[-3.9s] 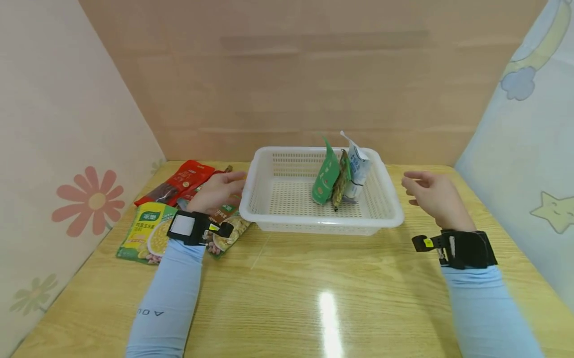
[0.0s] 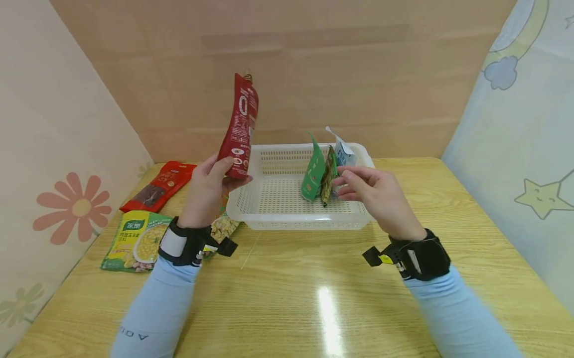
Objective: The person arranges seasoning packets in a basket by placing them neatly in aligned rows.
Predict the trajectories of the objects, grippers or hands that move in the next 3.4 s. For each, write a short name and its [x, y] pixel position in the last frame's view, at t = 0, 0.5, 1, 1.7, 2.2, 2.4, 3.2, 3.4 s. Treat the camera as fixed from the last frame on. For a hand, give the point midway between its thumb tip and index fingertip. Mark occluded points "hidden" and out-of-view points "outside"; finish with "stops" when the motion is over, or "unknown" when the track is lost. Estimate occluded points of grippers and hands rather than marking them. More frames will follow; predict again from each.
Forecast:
red Heinz ketchup pouch: [239, 131] [293, 160] [338, 170] [325, 176] [332, 176] [334, 166] [322, 164] [318, 160]
left hand: [236, 151] [287, 176] [319, 206] [303, 173] [340, 146] [348, 158] [321, 147] [314, 140]
right hand: [347, 171] [318, 178] [311, 191] [310, 196] [331, 180] [339, 175] [340, 172] [334, 172]

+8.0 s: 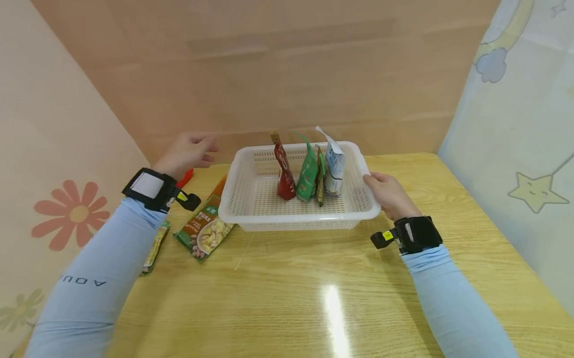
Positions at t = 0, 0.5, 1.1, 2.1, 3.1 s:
green and brown mushroom soup packet: [205, 230] [205, 230] [208, 230] [183, 199] [252, 169]

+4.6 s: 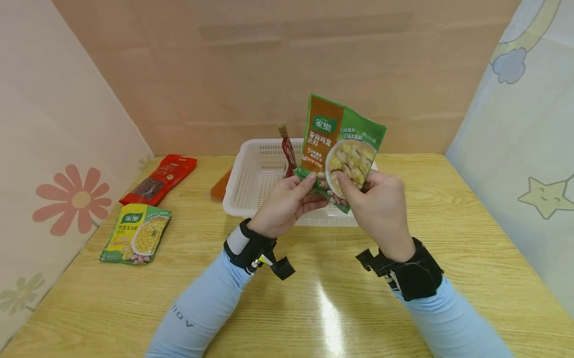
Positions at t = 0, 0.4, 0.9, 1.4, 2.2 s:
green and brown mushroom soup packet: hidden [323, 162] [297, 158] [327, 160] [306, 167]

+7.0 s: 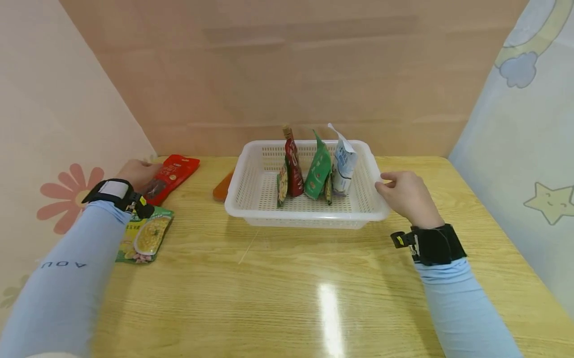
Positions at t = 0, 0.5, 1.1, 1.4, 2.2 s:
red dried chili packet: [165, 180] [168, 177] [164, 166] [156, 132] [235, 125]
left hand: [159, 168] [154, 190] [159, 178] [161, 144] [246, 139]

